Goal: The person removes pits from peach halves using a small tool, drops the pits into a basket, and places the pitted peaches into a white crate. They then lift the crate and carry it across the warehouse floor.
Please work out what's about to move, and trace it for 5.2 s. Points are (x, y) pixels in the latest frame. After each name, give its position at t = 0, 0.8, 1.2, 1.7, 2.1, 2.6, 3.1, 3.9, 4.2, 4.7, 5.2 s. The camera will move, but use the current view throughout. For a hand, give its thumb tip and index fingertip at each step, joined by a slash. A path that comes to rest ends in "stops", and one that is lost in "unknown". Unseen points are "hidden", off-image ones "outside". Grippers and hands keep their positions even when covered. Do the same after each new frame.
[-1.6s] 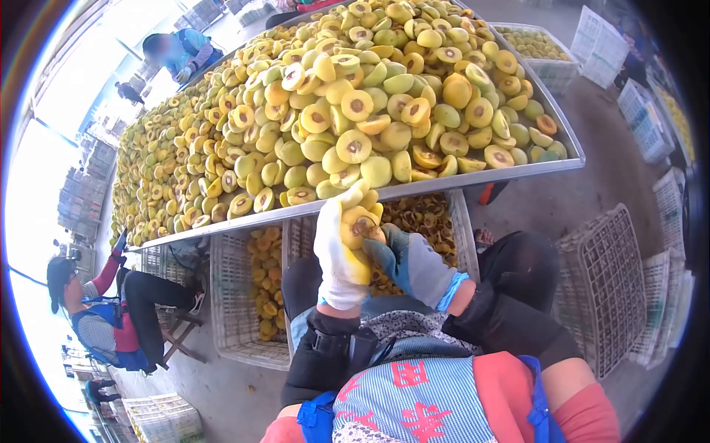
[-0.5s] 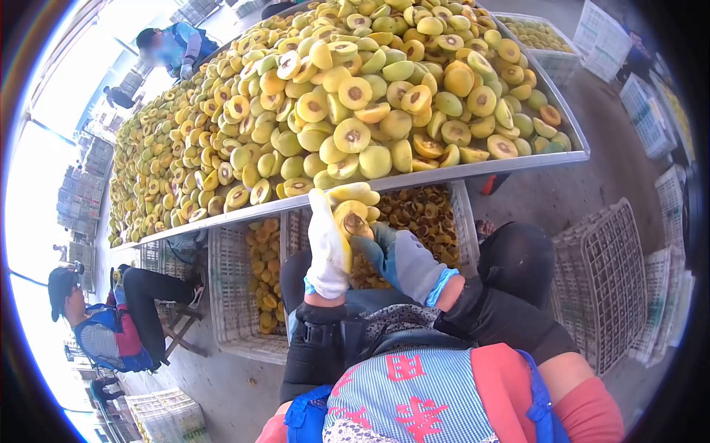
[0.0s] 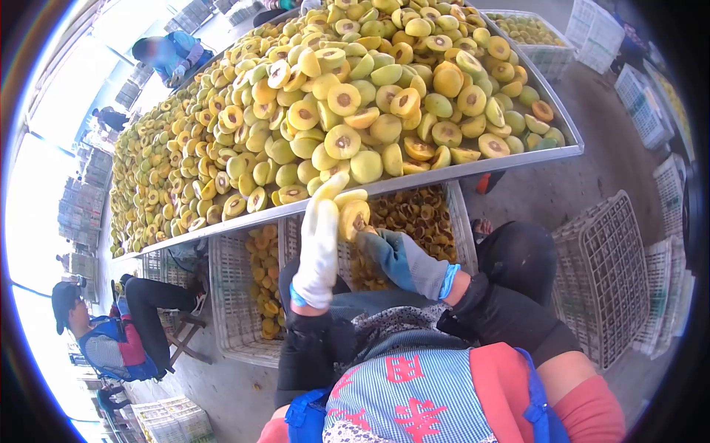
small pitting tool: (367, 230) (366, 251) (356, 244) (347, 207) (354, 219) hidden hidden (369, 228) (371, 216) (331, 221) (350, 215)
yellow peach half: (354, 218) (312, 221) (221, 206) hidden hidden hidden hidden hidden hidden hidden hidden
yellow peach half: hidden hidden hidden (289, 188) (336, 210) (351, 215) (349, 228) (231, 267) hidden hidden hidden
yellow peach half: (256, 199) (256, 199) (256, 199) (256, 199) (256, 199) (256, 199) (256, 199) (256, 199) (256, 193) (293, 196) (333, 202)
left hand: (327, 199)/(342, 180) (277, 196)/(299, 195) (231, 194)/(216, 190) (304, 196)/(288, 170) (311, 192)/(336, 177) (334, 198)/(356, 199) (325, 197)/(359, 222) (207, 238)/(203, 238) (268, 194)/(248, 193) (273, 185)/(274, 180) (309, 183)/(324, 168)
right hand: (363, 238)/(358, 254) (365, 258)/(371, 277) (351, 254)/(357, 253) (339, 221)/(339, 221) (348, 231)/(348, 230) (356, 241)/(345, 246) (359, 244)/(351, 262) (370, 243)/(385, 247) (368, 227)/(382, 224) (326, 239)/(332, 237) (343, 227)/(346, 227)

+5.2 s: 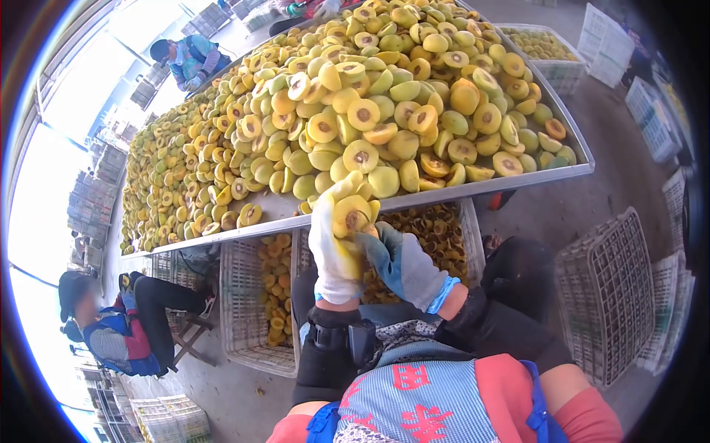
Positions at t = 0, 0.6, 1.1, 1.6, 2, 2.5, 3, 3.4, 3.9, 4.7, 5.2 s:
small pitting tool: (367, 229) (364, 244) (362, 273) (378, 248) (374, 249) (363, 251) (365, 220) (377, 225) (377, 233) (371, 245) (367, 252)
yellow peach half: (352, 216) (355, 230) (347, 231) (281, 237) hidden hidden hidden hidden hidden hidden hidden
pale green peach half: hidden hidden hidden hidden hidden hidden (333, 200) (365, 214) (367, 221) (375, 240) (362, 240)
left hand: (329, 196)/(344, 182) (331, 205)/(351, 208) (316, 195)/(338, 211) (249, 220)/(269, 215) (319, 184)/(292, 175) (318, 184)/(296, 175) (310, 185)/(333, 173) (375, 206)/(368, 195) (368, 211)/(367, 197) (363, 209)/(391, 224) (339, 206)/(367, 222)
right hand: (361, 241)/(362, 240) (356, 254)/(350, 261) (370, 262)/(378, 296) (376, 259)/(374, 264) (372, 258)/(379, 257) (361, 261)/(367, 258) (361, 234)/(363, 226) (369, 237)/(363, 229) (370, 244)/(365, 247) (371, 258)/(366, 274) (377, 267)/(382, 303)

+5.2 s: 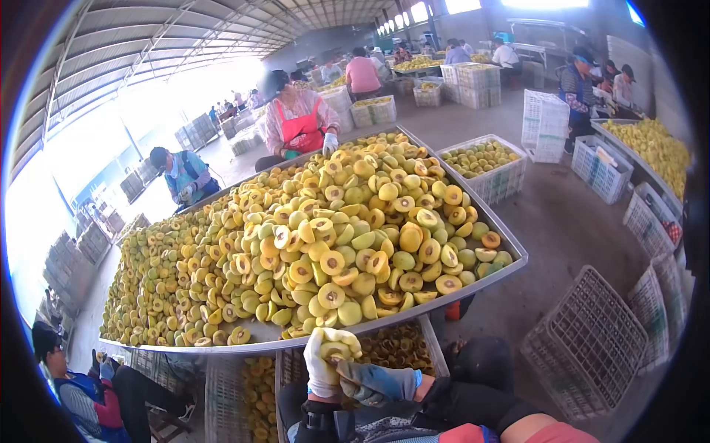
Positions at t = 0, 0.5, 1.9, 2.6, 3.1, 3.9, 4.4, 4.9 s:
small pitting tool: (338, 361) (351, 352) (350, 342) (349, 350) (352, 353) (344, 359) (350, 374) (353, 352)
pale green peach half: (334, 352) (242, 331) hidden hidden hidden hidden hidden hidden
yellow-green peach half: hidden hidden (340, 334) (338, 341) (344, 345) (347, 348) (319, 345) hidden
left hand: (317, 330)/(337, 340) (250, 324)/(243, 321) (325, 324)/(335, 314) (315, 324)/(345, 322) (330, 324)/(352, 326) (333, 323)/(356, 338) (293, 323)/(311, 330) (284, 293)/(273, 292)
right hand: (346, 370)/(354, 397) (352, 360)/(362, 360) (346, 349)/(348, 352) (342, 358)/(352, 354) (348, 358)/(348, 359) (348, 356)/(356, 382) (351, 382)/(357, 388) (348, 358)/(357, 359)

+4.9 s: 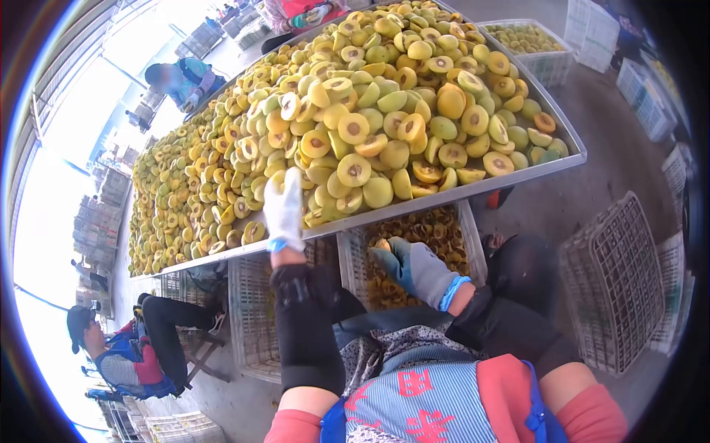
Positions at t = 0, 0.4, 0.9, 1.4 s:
small pitting tool: (382, 246) (372, 241) (370, 229) (372, 235)
yellow peach half: hidden (313, 188) (355, 216) (364, 225)
left hand: (293, 174)/(282, 174) (320, 184)/(300, 166) (338, 210)/(340, 195) (348, 209)/(361, 200)
right hand: (376, 254)/(386, 254) (368, 251)/(380, 249) (362, 239)/(367, 233) (365, 242)/(360, 248)

